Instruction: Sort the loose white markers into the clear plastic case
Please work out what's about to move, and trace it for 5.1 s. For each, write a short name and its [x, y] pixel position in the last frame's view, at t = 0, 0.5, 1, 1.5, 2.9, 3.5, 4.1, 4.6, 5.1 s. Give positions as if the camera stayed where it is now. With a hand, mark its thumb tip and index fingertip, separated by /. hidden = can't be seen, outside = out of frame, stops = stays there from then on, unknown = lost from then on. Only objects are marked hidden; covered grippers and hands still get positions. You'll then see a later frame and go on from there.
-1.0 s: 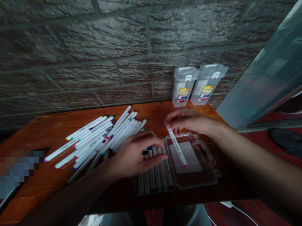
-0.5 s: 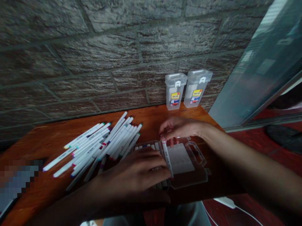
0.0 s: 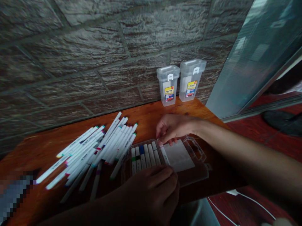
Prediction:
white marker with pink end: [165, 157] [165, 157] [165, 157] [165, 157] [165, 157] [164, 158] [164, 157] [163, 152] [162, 147]
left hand: [178, 195]/[179, 188] [174, 193]/[176, 185] [176, 191]/[175, 191] [177, 191]/[175, 190] [180, 193]/[178, 190] [178, 196]/[177, 191] [178, 195]/[176, 190] [172, 177]/[171, 180] [170, 173]/[169, 174]
right hand: [158, 148]/[160, 143] [159, 148]/[161, 145] [160, 149]/[162, 145] [160, 149]/[162, 145] [161, 149]/[162, 145] [159, 150]/[162, 144] [158, 144]/[162, 144] [155, 134]/[165, 138] [156, 132]/[161, 134]

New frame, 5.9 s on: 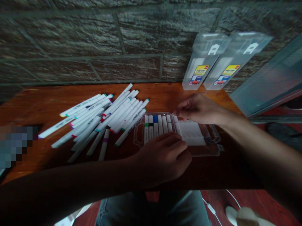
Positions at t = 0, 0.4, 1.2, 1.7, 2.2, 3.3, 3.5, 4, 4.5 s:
white marker with purple band: [104, 146] [104, 146] [104, 146] [104, 146] [104, 146] [104, 146] [104, 146] [98, 157] [132, 136]
left hand: [186, 156]/[184, 155] [185, 156]/[183, 156] [186, 158]/[185, 158] [183, 158]/[188, 154] [182, 158]/[188, 152] [144, 117]/[146, 122] [107, 131]/[102, 137] [101, 155]/[96, 157] [138, 115]/[137, 129]
right hand: [175, 114]/[180, 120] [176, 113]/[182, 120] [175, 112]/[180, 119] [176, 110]/[178, 117] [176, 111]/[183, 119] [179, 100]/[185, 109] [178, 101]/[183, 109] [177, 100]/[187, 110] [175, 102]/[185, 114]

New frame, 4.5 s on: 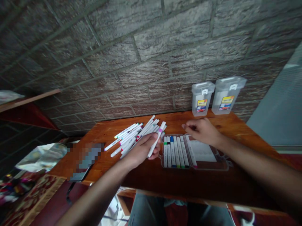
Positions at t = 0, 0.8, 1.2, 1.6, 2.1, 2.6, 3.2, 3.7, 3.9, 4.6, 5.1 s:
white marker with purple band: [156, 141] [170, 125] [176, 121] [178, 120] stops
left hand: [159, 134]/[158, 143] [170, 123]/[172, 124] [166, 120]/[169, 119] [168, 123]/[170, 118] [170, 127]/[171, 120] [169, 125]/[173, 124] [169, 125]/[170, 119] [167, 121]/[171, 121] [169, 124]/[172, 121] [173, 130]/[174, 122] [169, 123]/[172, 122]
right hand: [183, 126]/[192, 134] [178, 130]/[174, 126] [185, 118]/[186, 120] [187, 117]/[188, 118] stops

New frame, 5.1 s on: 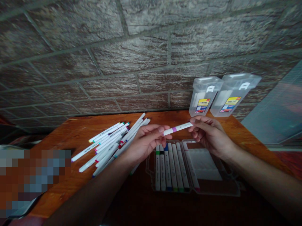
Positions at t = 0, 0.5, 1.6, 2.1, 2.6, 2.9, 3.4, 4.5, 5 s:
white marker with purple band: [178, 128] [178, 127] [176, 129] [176, 130] [176, 131] [176, 131] [176, 131] [176, 133] [178, 139]
left hand: [165, 129]/[169, 128] [167, 132]/[167, 127] [170, 132]/[168, 129] [168, 130]/[168, 131] [170, 133]/[169, 131] [171, 136]/[169, 131] [171, 133]/[169, 131] [170, 133]/[169, 134] [176, 144]/[177, 139]
right hand: [191, 121]/[191, 123] [190, 121]/[190, 123] [186, 125]/[187, 129] [186, 126]/[186, 130] [184, 128]/[186, 130] [185, 126]/[186, 130] [185, 127]/[186, 130] [182, 132]/[183, 133] [177, 143]/[178, 138]

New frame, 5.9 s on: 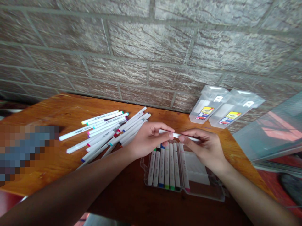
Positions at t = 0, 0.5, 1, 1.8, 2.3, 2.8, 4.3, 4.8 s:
white marker with purple band: [179, 136] [177, 128] [176, 126] [177, 126] [177, 126] [177, 126] [176, 126] [179, 125]
left hand: [176, 135]/[175, 134] [170, 125]/[172, 126] [167, 122]/[169, 123] [162, 120]/[168, 121] [163, 120]/[168, 121] [162, 120]/[167, 122] [163, 120]/[167, 121] [165, 120]/[171, 120]
right hand: [179, 138]/[180, 137] [188, 130]/[187, 129] [194, 128]/[190, 124] [196, 129]/[190, 125] [195, 128]/[189, 123] [196, 130]/[190, 125] [192, 130]/[188, 123] [196, 124]/[192, 122]

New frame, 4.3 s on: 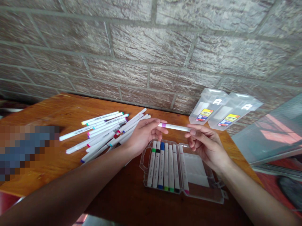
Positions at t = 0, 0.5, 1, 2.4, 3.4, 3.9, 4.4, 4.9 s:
white marker with purple band: [176, 127] [178, 126] [181, 127] [177, 128] [181, 141] [181, 141] [179, 135] [179, 132]
left hand: [163, 121]/[167, 123] [165, 122]/[171, 122] [168, 127]/[175, 122] [171, 128]/[169, 128] [174, 143]/[176, 141] [175, 141]/[175, 141] [173, 134]/[171, 133] [172, 130]/[170, 131]
right hand: [191, 132]/[188, 125] [195, 126]/[192, 123] [197, 124]/[193, 125] [192, 129]/[190, 129] [175, 145]/[178, 141] [177, 144]/[178, 143] [180, 140]/[178, 135] [185, 135]/[182, 132]

